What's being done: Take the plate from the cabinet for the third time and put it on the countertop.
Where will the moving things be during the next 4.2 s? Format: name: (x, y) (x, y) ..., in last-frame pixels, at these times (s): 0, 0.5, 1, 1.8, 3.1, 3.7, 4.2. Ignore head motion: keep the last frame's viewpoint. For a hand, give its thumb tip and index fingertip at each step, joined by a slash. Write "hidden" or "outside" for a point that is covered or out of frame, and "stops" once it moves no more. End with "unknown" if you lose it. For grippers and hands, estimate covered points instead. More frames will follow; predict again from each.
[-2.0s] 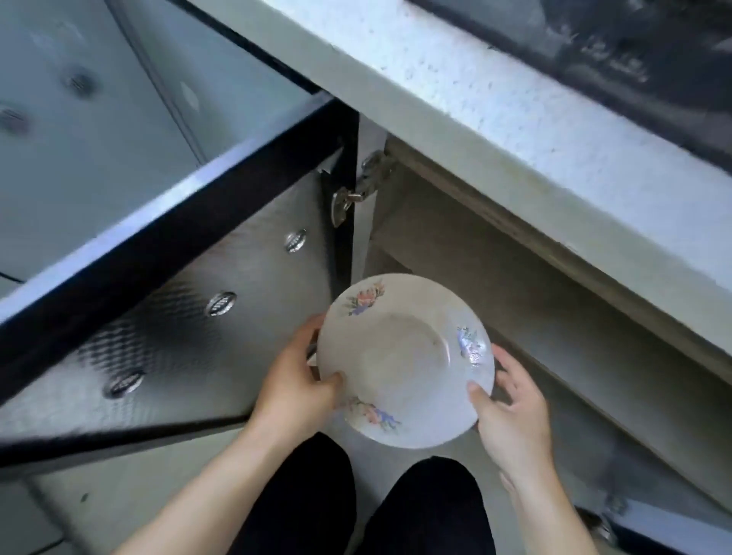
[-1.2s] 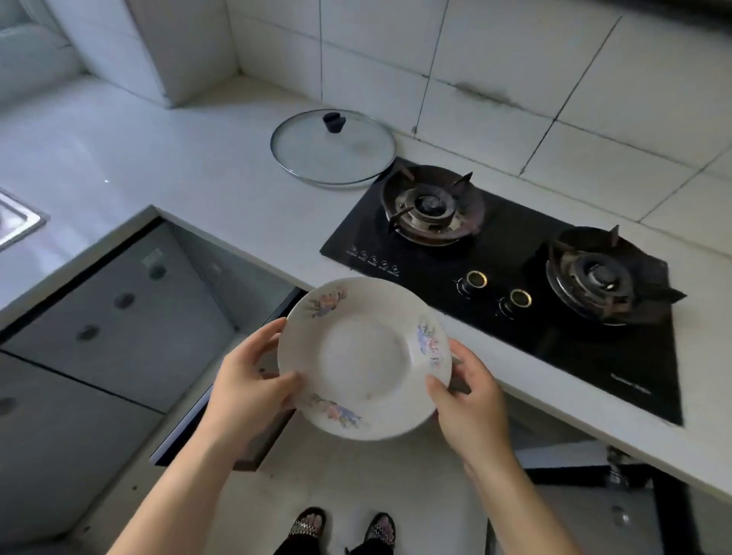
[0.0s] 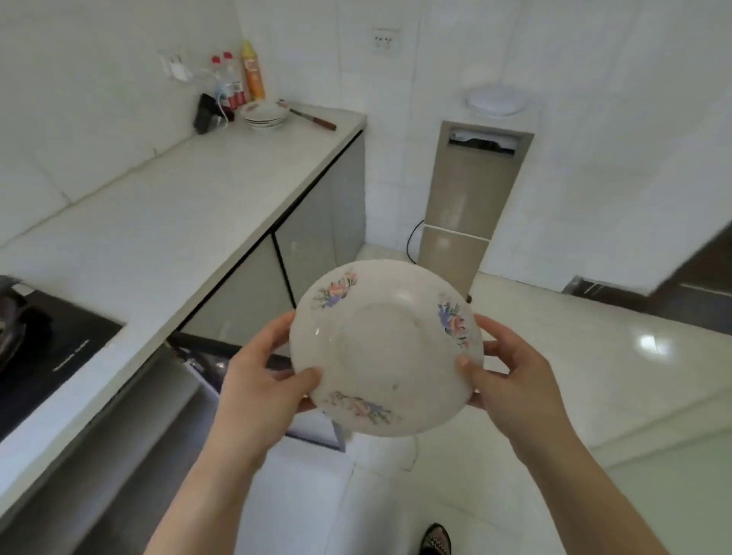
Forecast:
white plate with floral pattern: (385, 347) (597, 255) (492, 144) (394, 65) (282, 36) (268, 57) (264, 69)
left hand: (317, 371)/(309, 308) (511, 276)/(506, 230) (448, 175)/(439, 149) (370, 99)/(360, 81) (270, 71)/(254, 62) (262, 98)/(251, 91) (260, 108)/(245, 106)
right hand: (458, 357)/(466, 311) (625, 303)/(639, 271) (524, 181)/(530, 161) (413, 96)/(411, 83) (294, 64)/(288, 58) (281, 90)/(274, 84) (280, 100)/(274, 96)

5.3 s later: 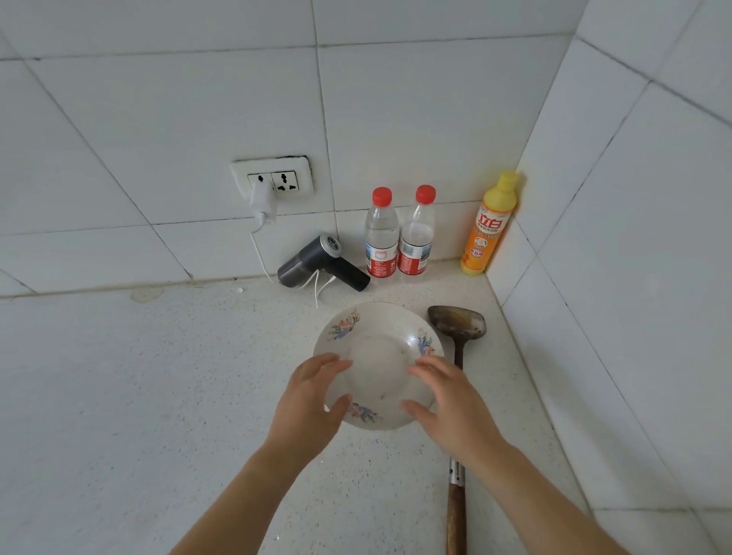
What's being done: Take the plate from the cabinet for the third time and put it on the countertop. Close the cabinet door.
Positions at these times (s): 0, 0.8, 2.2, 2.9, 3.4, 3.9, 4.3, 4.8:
white plate with floral pattern: (379, 364) (379, 361) outside hidden hidden hidden hidden hidden
left hand: (348, 395)/(347, 359) (367, 423)/(372, 404) outside unknown
right hand: (399, 398)/(404, 359) (391, 422)/(388, 400) outside unknown

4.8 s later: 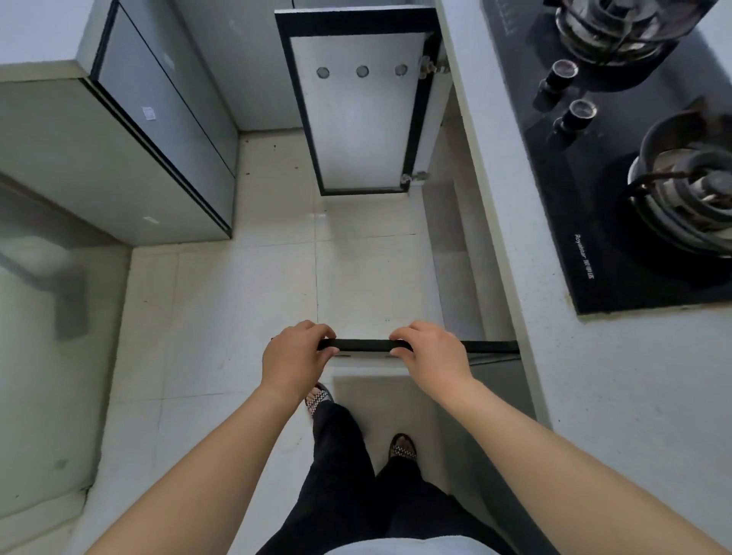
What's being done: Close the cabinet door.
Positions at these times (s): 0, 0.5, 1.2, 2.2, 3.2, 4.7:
grey cabinet door with black trim: (387, 350) (394, 311) (428, 285) (440, 278) (453, 279) (462, 305)
left hand: (335, 341)/(333, 335) (357, 258)/(359, 254) (396, 191)/(417, 178) (390, 174)/(431, 162) (415, 167)/(456, 153) outside
right hand: (392, 342)/(390, 333) (394, 291)/(396, 280) (442, 235)/(450, 231) (452, 224)/(467, 227) (435, 204)/(475, 205) outside/(340, 1)

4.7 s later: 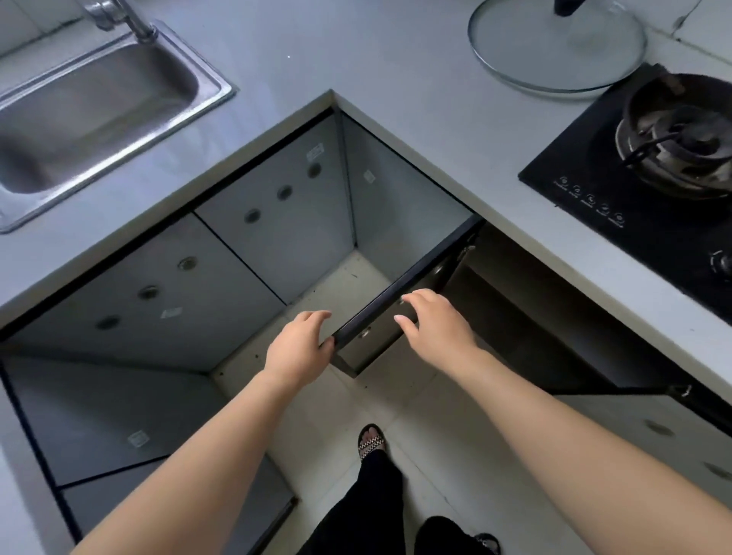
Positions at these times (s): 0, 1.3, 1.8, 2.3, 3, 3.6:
grey cabinet door with black trim: (398, 300) (561, 328) (577, 313) (569, 304) (566, 294) (606, 353)
left hand: (328, 333)/(327, 308) (504, 374)/(502, 352) (584, 336)/(604, 326) (565, 335)/(610, 327) (561, 332)/(617, 326) (647, 395)/(702, 359)
right hand: (397, 311)/(403, 293) (572, 384)/(573, 342) (586, 395)/(599, 364) (589, 407)/(634, 394) (613, 376)/(670, 364) outside

